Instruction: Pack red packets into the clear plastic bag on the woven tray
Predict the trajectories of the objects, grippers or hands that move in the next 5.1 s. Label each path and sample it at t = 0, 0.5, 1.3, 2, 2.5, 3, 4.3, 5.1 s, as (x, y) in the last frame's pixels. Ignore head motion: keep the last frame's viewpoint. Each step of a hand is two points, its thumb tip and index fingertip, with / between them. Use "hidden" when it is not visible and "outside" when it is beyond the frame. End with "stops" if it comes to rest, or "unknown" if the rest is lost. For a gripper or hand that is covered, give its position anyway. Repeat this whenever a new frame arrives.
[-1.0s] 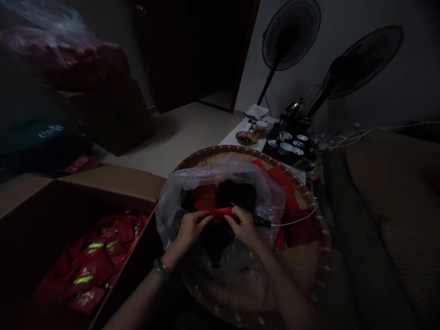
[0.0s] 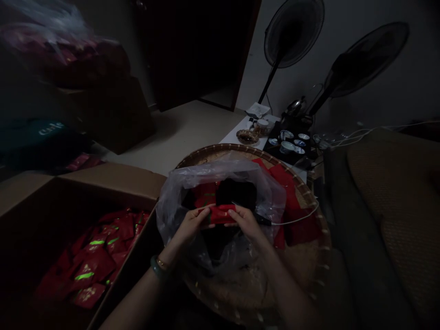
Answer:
red foil packet: (221, 214) (219, 215) (214, 218) (212, 217) (210, 223) (211, 221) (213, 220) (217, 214)
left hand: (211, 210)/(216, 205) (215, 216)/(218, 205) (212, 215)/(209, 215) (200, 219)/(208, 219) (193, 222)/(204, 216) (196, 223)/(203, 223) (213, 216)/(215, 218) (214, 210)/(218, 209)
right hand: (228, 212)/(221, 209) (220, 222)/(214, 223) (217, 227)/(212, 228) (238, 218)/(230, 211) (218, 246)/(215, 223) (222, 236)/(217, 226) (222, 215)/(224, 202) (223, 218)/(226, 207)

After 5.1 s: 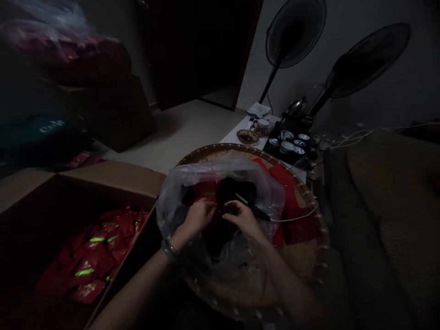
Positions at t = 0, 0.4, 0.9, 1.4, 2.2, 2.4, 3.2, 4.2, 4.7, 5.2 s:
red foil packet: (217, 213) (219, 213) hidden hidden hidden hidden hidden (232, 214) (231, 218) (228, 222)
clump of dark tea leaves: (230, 210) (231, 209) (231, 204) (237, 204) (236, 209) (236, 209) (234, 212) hidden hidden hidden
left hand: (213, 209)/(218, 207) (218, 211)/(223, 208) (224, 213)/(225, 208) (227, 211)/(231, 214) (232, 220)/(232, 218) (234, 221)/(235, 218) (232, 218)/(232, 216) (228, 229)/(229, 211) (232, 233)/(233, 222) (234, 233)/(233, 225)
right hand: (223, 216)/(226, 206) (229, 214)/(232, 205) (227, 211)/(226, 201) (237, 209)/(233, 202) (238, 216)/(235, 207) (238, 215)/(233, 209) (239, 216)/(234, 214) (241, 212)/(238, 215) (231, 217)/(230, 217) (233, 215)/(233, 219)

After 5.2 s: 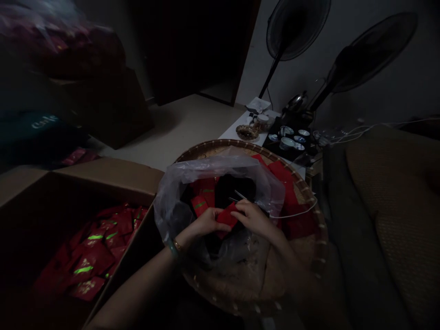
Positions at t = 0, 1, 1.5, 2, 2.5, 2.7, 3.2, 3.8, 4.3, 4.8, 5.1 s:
red foil packet: (227, 219) (222, 219) (220, 212) (219, 210) (218, 210) (222, 214) (222, 220) (217, 211) (224, 213) (230, 219) (228, 218)
black corded heat sealer: (251, 204) (251, 204) (249, 203) (253, 200) (246, 211) (255, 214) (255, 214) (247, 213) (252, 202) stops
left hand: (233, 230)/(232, 222) (227, 207)/(224, 208) (227, 211)/(226, 210) (227, 210)/(225, 209) (226, 210)/(224, 208) (230, 218)/(227, 210) (224, 208)/(225, 215) (224, 212)/(222, 209) (232, 215)/(230, 212) (236, 216)/(235, 219) (229, 208)/(229, 208)
right hand: (232, 212)/(231, 216) (229, 207)/(230, 209) (240, 205)/(239, 192) (244, 203)/(245, 189) (241, 217)/(237, 200) (237, 206)/(236, 193) (227, 210)/(230, 211) (238, 219)/(234, 202) (244, 208)/(240, 193) (238, 205)/(235, 197) (237, 206)/(234, 198)

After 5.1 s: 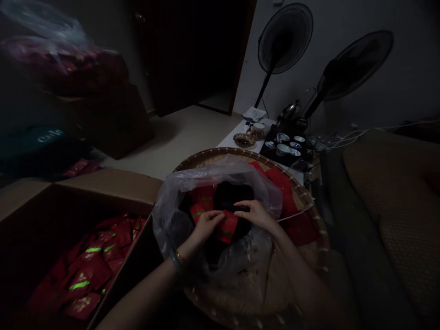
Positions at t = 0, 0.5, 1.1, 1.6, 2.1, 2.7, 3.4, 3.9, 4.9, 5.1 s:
red foil packet: (227, 226) (228, 224) (229, 226) (226, 224) (223, 230) (137, 207) hidden hidden hidden hidden
red foil packet: (197, 213) (197, 213) (197, 213) (197, 213) (197, 213) (197, 213) (211, 225) (216, 221) (215, 221) (216, 226)
black corded heat sealer: (247, 210) (247, 206) (249, 207) (250, 212) (244, 221) stops
left hand: (227, 215)/(228, 215) (228, 214)/(227, 218) (229, 214)/(228, 218) (222, 215)/(221, 219) (221, 213)/(221, 216) (156, 205)/(172, 187) (209, 222)/(210, 218) (222, 230)/(220, 228) (210, 227)/(216, 221) (209, 228)/(215, 222)
right hand: (235, 213)/(232, 206) (239, 212)/(236, 203) (238, 213)/(236, 205) (240, 206)/(240, 199) (225, 221)/(225, 218) (223, 212)/(221, 214) (223, 220)/(218, 215) (227, 215)/(227, 201) (226, 221)/(223, 220) (220, 227)/(216, 222)

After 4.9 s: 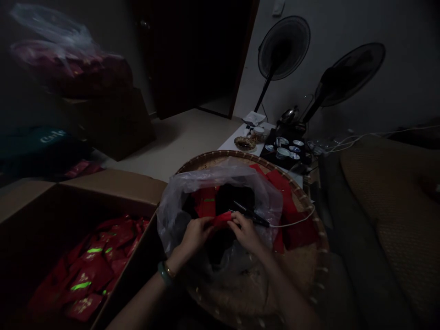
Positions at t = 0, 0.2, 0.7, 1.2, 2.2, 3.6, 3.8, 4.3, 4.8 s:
red foil packet: (220, 220) (221, 225) (218, 222) (214, 223) (212, 229) (213, 220) hidden hidden hidden
clump of dark tea leaves: hidden hidden hidden hidden (223, 203) (227, 205) (217, 212) (221, 218) (219, 219)
right hand: (228, 221)/(226, 220) (223, 227)/(219, 223) (223, 231)/(219, 238) (217, 235)/(216, 242) (223, 208)/(222, 194) (229, 205)/(229, 198) (221, 213)/(221, 204) (225, 224)/(219, 220) (225, 224)/(220, 221)

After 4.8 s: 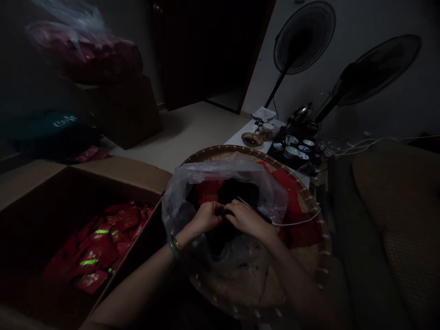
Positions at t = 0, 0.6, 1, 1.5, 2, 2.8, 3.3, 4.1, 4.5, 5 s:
left hand: (218, 218)/(227, 210) (222, 212)/(228, 200) (224, 211)/(219, 187) (223, 213)/(225, 191) (225, 212)/(221, 188) (220, 204)/(209, 184) (221, 204)/(214, 186) (218, 210)/(219, 193) (219, 206)/(218, 188) (220, 206)/(217, 186)
right hand: (228, 217)/(223, 214) (228, 209)/(226, 204) (228, 210)/(226, 208) (231, 212)/(228, 204) (228, 210)/(225, 208) (226, 212)/(223, 202) (228, 216)/(226, 211) (229, 215)/(223, 215) (229, 216)/(223, 207) (229, 215)/(225, 209)

